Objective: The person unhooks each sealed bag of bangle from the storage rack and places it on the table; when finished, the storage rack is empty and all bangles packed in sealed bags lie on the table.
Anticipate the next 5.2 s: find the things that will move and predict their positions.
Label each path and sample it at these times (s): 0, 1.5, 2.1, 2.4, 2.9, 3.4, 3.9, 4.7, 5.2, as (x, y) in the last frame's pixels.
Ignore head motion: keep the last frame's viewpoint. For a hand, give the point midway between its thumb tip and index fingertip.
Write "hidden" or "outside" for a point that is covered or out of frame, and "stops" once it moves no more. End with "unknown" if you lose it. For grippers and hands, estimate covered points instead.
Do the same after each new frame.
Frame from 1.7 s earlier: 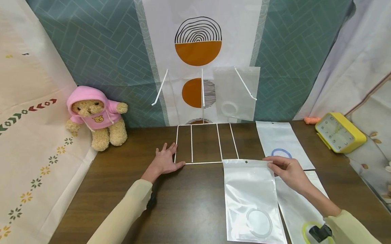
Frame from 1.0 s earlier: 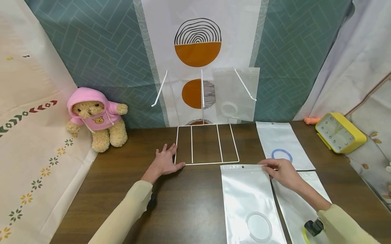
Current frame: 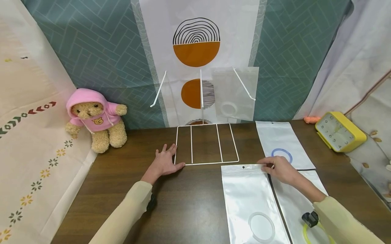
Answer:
right hand: (258, 168) (262, 155) (266, 110) (265, 90) (261, 73) (255, 69) (250, 68) (248, 70) (248, 71)

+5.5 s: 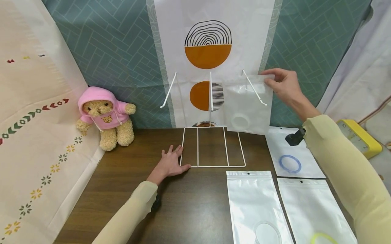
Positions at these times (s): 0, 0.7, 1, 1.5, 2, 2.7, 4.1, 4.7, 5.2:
sealed bag with white bangle: (249, 104) (252, 111) (254, 114) (257, 120) (260, 124) (262, 129) (269, 134) (273, 144) (272, 158)
right hand: (262, 77) (267, 83) (270, 84) (273, 89) (276, 92) (278, 96) (286, 101) (294, 111) (293, 127)

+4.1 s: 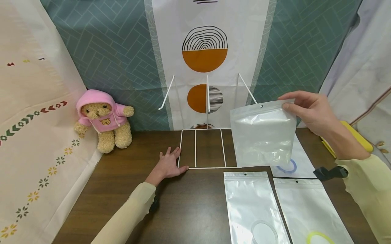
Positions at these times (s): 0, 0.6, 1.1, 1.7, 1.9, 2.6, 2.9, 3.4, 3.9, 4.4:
sealed bag with white bangle: (264, 135) (268, 144) (267, 158) (240, 169) (229, 172) (202, 198) (199, 202) (199, 211) stops
right hand: (279, 102) (287, 112) (286, 127) (260, 143) (248, 146) (220, 167) (216, 168) (212, 173) (211, 175) (210, 176)

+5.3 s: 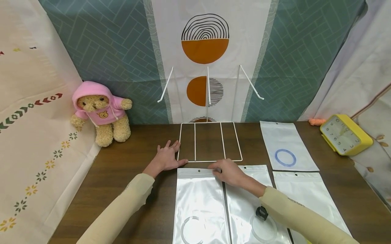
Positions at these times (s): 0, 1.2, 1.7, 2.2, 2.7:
right hand: (209, 171) (210, 168) (213, 167) (234, 161) (248, 159)

